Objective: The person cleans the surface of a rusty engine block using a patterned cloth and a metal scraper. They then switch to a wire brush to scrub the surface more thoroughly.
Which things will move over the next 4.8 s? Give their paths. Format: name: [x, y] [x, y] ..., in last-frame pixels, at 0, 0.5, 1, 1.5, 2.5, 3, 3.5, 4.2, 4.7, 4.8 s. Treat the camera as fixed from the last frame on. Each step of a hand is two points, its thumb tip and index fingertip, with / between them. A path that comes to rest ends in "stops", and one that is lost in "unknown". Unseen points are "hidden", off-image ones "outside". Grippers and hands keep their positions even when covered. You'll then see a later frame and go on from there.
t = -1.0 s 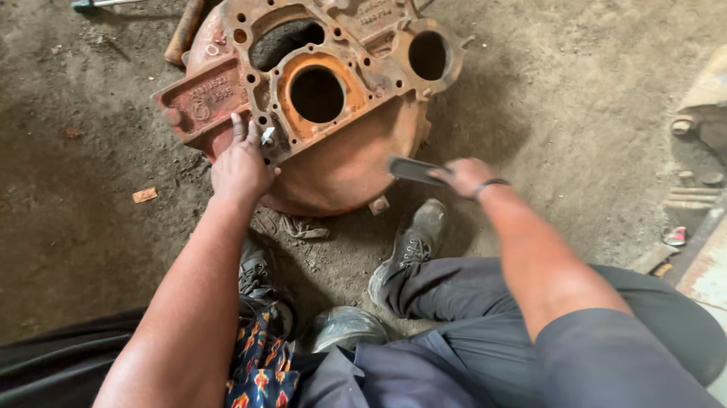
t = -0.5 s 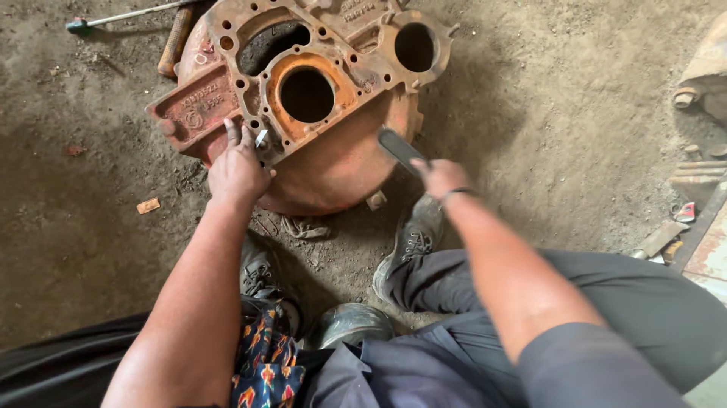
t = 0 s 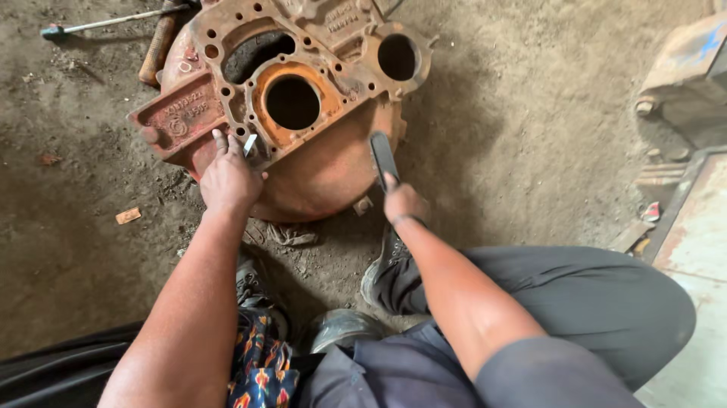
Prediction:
black wire brush: [385, 162] [380, 143] [348, 175] [371, 157] [313, 207] [315, 197] [327, 170] [346, 160] [308, 186] [298, 193]
left hand: [262, 174]/[227, 132] [264, 175]/[226, 132] [261, 175]/[230, 131] [259, 174]/[229, 133] [260, 174]/[229, 131] [261, 174]/[232, 130] [261, 176]/[229, 132] [258, 161]/[231, 131] stops
right hand: [388, 175]/[398, 197] [384, 156]/[394, 180] [362, 180]/[373, 190] [388, 164]/[394, 175] [329, 218]/[346, 226] [327, 209]/[342, 220] [343, 184]/[357, 197] [345, 185]/[355, 201] [343, 187]/[355, 202] [312, 205]/[327, 218]

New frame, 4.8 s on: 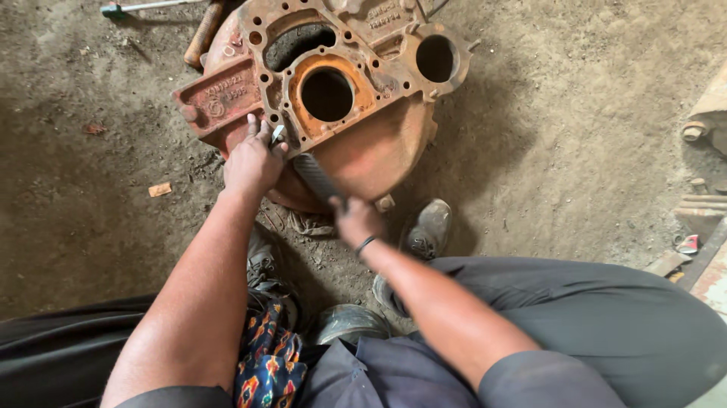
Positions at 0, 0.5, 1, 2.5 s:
black wire brush: [320, 182] [340, 168] [319, 181] [316, 181]
right hand: [333, 196]/[346, 211] [353, 183]/[363, 202] [328, 195]/[341, 211] [328, 198]/[337, 217]

